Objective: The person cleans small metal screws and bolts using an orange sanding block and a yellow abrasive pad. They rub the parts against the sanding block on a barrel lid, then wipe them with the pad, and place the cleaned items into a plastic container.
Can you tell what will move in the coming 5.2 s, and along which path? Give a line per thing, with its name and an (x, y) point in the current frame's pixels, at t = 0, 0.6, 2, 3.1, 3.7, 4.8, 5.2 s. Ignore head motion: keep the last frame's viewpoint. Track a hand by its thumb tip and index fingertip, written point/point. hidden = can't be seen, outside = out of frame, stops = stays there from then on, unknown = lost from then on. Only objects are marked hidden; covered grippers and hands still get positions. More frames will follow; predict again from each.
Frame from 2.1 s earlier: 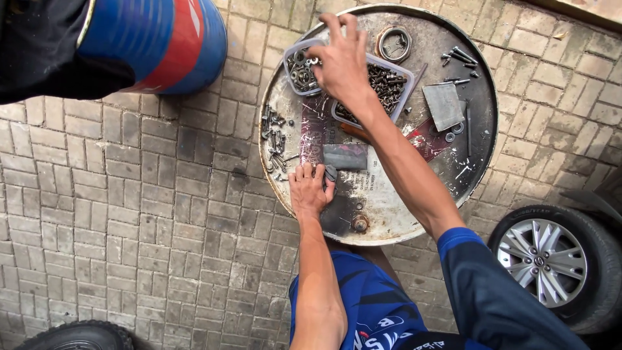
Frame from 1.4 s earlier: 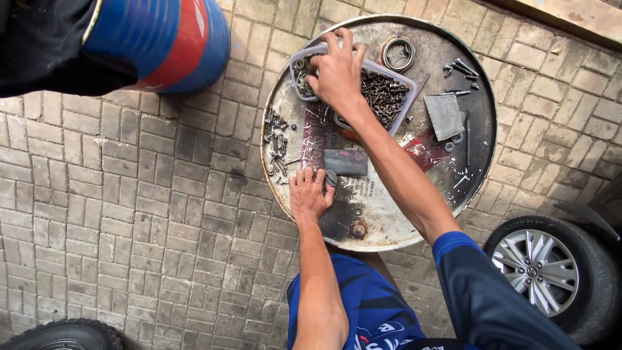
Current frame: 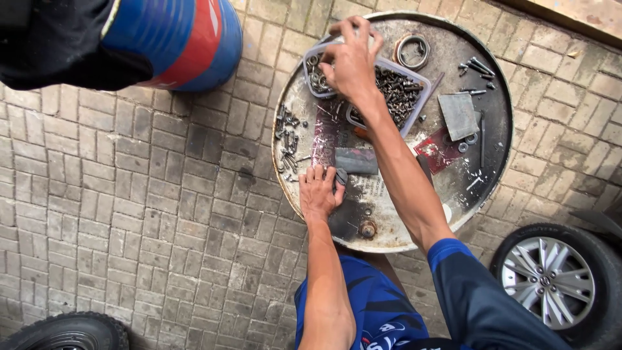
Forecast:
right hand: (317, 65)/(319, 57) (332, 83)/(339, 78) (325, 72)/(329, 63) (338, 68)/(332, 71) (357, 66)/(353, 57) (340, 65)/(339, 76) (334, 61)/(336, 75)

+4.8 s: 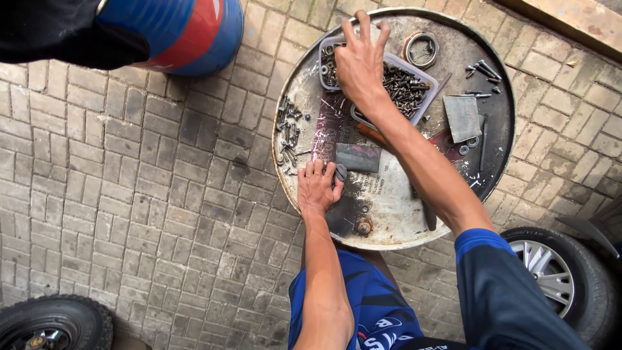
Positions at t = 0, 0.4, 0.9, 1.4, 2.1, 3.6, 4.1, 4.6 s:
small clear plastic tub of washers: (334, 64) (334, 64) (334, 64) (334, 64) (334, 64) (320, 96) stops
right hand: (348, 58)/(346, 70) (342, 55)/(343, 69) (347, 68)/(355, 69) (343, 72)/(347, 66) (383, 88)/(389, 87) (341, 112)/(323, 101) (322, 107)/(324, 108) (335, 99)/(333, 94)

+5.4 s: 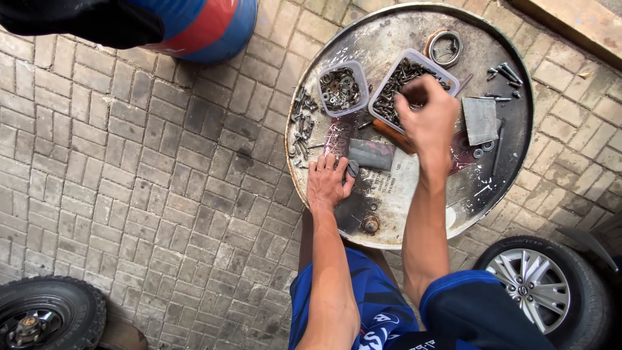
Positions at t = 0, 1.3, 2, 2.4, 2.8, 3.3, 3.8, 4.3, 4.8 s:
right hand: (397, 99)/(402, 91) (349, 96)/(353, 97) (368, 97)/(371, 97) (352, 103)/(347, 97) (364, 93)/(366, 86) (358, 89)/(358, 82) (344, 106)/(356, 84) (351, 105)/(365, 80) (353, 88)/(360, 89)

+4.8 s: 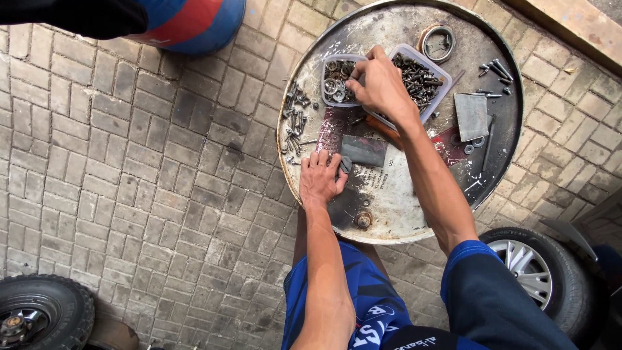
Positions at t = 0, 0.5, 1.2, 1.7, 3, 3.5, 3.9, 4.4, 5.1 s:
right hand: (346, 85)/(353, 87) (355, 100)/(367, 91) (344, 75)/(358, 72) (364, 86)/(370, 84) (359, 72)/(373, 77) (365, 79)/(367, 69) (359, 80)/(356, 72) (349, 77)/(352, 67) (354, 74)/(358, 76)

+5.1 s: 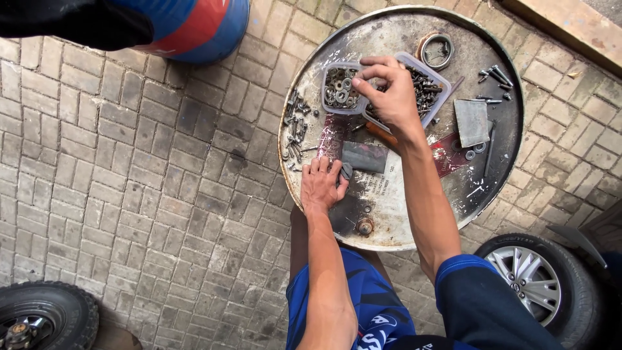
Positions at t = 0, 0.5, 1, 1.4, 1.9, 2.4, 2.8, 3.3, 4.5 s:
orange sandpaper sheet: (383, 136) (383, 136) (383, 136) (387, 144) (378, 170) (381, 173) (368, 179) (377, 175) (366, 194)
small silver washer: (357, 81) (373, 96) (395, 166) (391, 174) (387, 184) (382, 194) (381, 193) (390, 192) (383, 210)
crumpled grey rag: (346, 171) (343, 171) (339, 168) (334, 165) (331, 163) (311, 159) stops
left hand: (342, 177)/(335, 166) (342, 177)/(336, 170) (341, 178)/(335, 170) (339, 177)/(335, 171) (337, 170)/(332, 156) (379, 178)/(373, 157) (376, 181)/(370, 172) (384, 186)/(374, 172) (367, 194)/(353, 171)
right hand: (353, 81)/(356, 82) (376, 91)/(378, 97) (398, 160)/(403, 153) (397, 159)/(399, 155) (382, 185)/(383, 180) (384, 190)/(383, 183) (382, 189)/(381, 183) (392, 188)/(392, 186) (386, 206)/(384, 205)

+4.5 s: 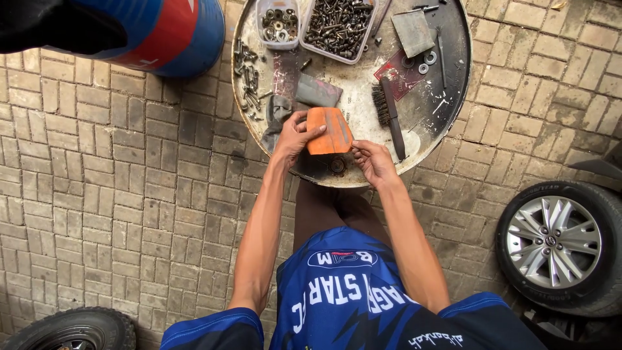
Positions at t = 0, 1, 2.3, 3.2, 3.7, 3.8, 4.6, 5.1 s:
left hand: (327, 128)/(314, 114) (327, 134)/(320, 118) (323, 141)/(325, 108) stops
right hand: (354, 143)/(353, 143) (359, 139)/(367, 133) (323, 129)/(325, 129) (325, 129)/(326, 132) (323, 132)/(324, 135) (324, 120)/(325, 122) (323, 119)/(325, 124) (327, 120)/(326, 116)

